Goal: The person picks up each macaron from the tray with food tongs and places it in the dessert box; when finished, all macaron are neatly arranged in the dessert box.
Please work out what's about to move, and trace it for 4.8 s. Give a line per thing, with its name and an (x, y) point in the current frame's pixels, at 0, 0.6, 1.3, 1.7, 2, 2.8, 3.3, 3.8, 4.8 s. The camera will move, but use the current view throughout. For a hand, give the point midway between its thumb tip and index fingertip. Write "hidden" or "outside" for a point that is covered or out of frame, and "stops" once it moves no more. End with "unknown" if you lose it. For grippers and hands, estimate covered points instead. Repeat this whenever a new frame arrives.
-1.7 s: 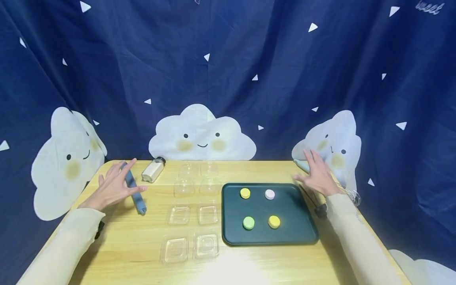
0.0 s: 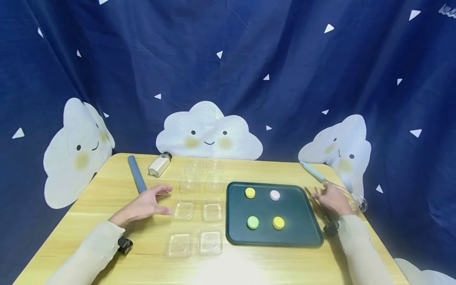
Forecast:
metal food tongs: (318, 202) (318, 202) (319, 202) (321, 195) (319, 189) (299, 167) (278, 173) (261, 187) (262, 194)
left hand: (169, 199) (175, 204) (177, 205) stops
right hand: (316, 195) (317, 202) (319, 208) (321, 199) (319, 192) (300, 169) (279, 177) (264, 190) (262, 196)

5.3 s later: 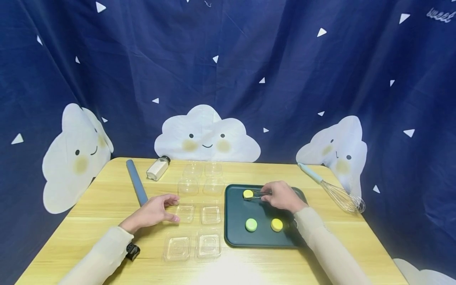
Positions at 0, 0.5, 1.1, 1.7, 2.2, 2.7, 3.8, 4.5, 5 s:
metal food tongs: (259, 196) (258, 183) (257, 163) (239, 162) (220, 166) (203, 184) (193, 207) stops
yellow macaron: (248, 194) (247, 180) (247, 156) (227, 155) (208, 162) (190, 182) (182, 210) stops
right hand: (261, 197) (259, 186) (259, 165) (241, 164) (221, 169) (204, 186) (195, 208) stops

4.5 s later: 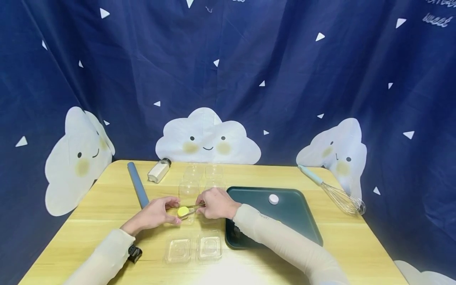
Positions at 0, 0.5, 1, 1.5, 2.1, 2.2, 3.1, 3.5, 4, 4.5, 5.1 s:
metal food tongs: (194, 209) (193, 210) (194, 209) (200, 201) (229, 179) (232, 176) (259, 172) (268, 176) (277, 184) (282, 193) (283, 202)
left hand: (179, 212) (179, 212) (179, 212) (179, 210) (187, 200) (193, 201) (206, 210) (206, 211) (206, 213) stops
right hand: (195, 210) (196, 211) (196, 209) (201, 203) (230, 181) (235, 179) (261, 175) (271, 179) (280, 188) (285, 197) (286, 204)

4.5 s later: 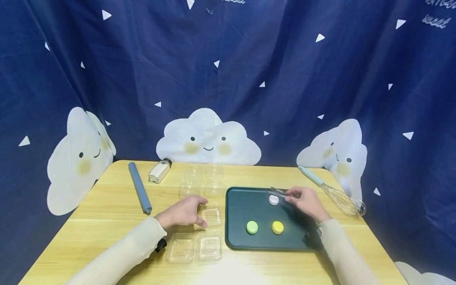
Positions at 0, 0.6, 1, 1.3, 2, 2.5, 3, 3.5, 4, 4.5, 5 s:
metal food tongs: (282, 193) (283, 203) (283, 201) (283, 201) (284, 200) (286, 188) (283, 175) (268, 167) (237, 184) (222, 209) (219, 211)
pale pink macaron: (274, 199) (274, 199) (274, 198) (273, 198) (274, 196) (276, 183) (274, 168) (258, 161) (225, 182) (211, 211) (208, 214)
right hand: (285, 197) (287, 205) (286, 204) (286, 204) (287, 202) (289, 191) (287, 177) (270, 170) (238, 188) (223, 210) (220, 214)

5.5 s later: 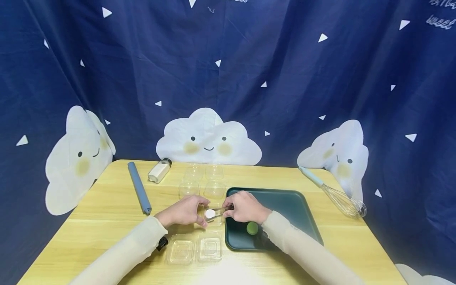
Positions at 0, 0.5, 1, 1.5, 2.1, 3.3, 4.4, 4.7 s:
metal food tongs: (220, 211) (222, 210) (228, 205) (247, 192) (271, 190) (264, 226) (264, 216) (265, 202)
green macaron: (252, 228) (252, 228) (252, 228) (252, 228) (252, 228) (252, 228) (251, 214) (253, 199)
left hand: (207, 215) (208, 215) (205, 212) (190, 207) (182, 241) (178, 247) stops
right hand: (221, 213) (224, 212) (230, 206) (247, 194) (273, 194) (268, 228) (265, 219) (266, 206)

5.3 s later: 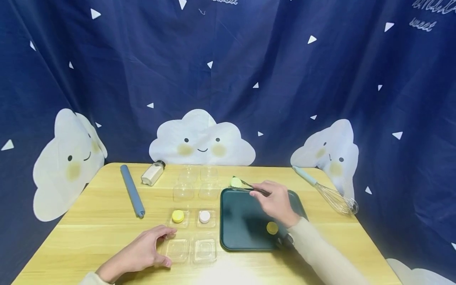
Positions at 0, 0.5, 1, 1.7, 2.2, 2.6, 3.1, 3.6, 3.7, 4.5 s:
metal food tongs: (249, 187) (221, 198) (201, 222) (189, 243) (189, 243) (190, 241) (211, 221) (238, 203) (243, 202) (281, 216)
green macaron: (236, 183) (206, 195) (186, 224) (176, 250) (177, 249) (176, 250) (176, 253) (176, 253) hidden hidden
right hand: (249, 191) (221, 201) (201, 224) (190, 245) (192, 245) (194, 241) (211, 222) (239, 205) (245, 204) (281, 218)

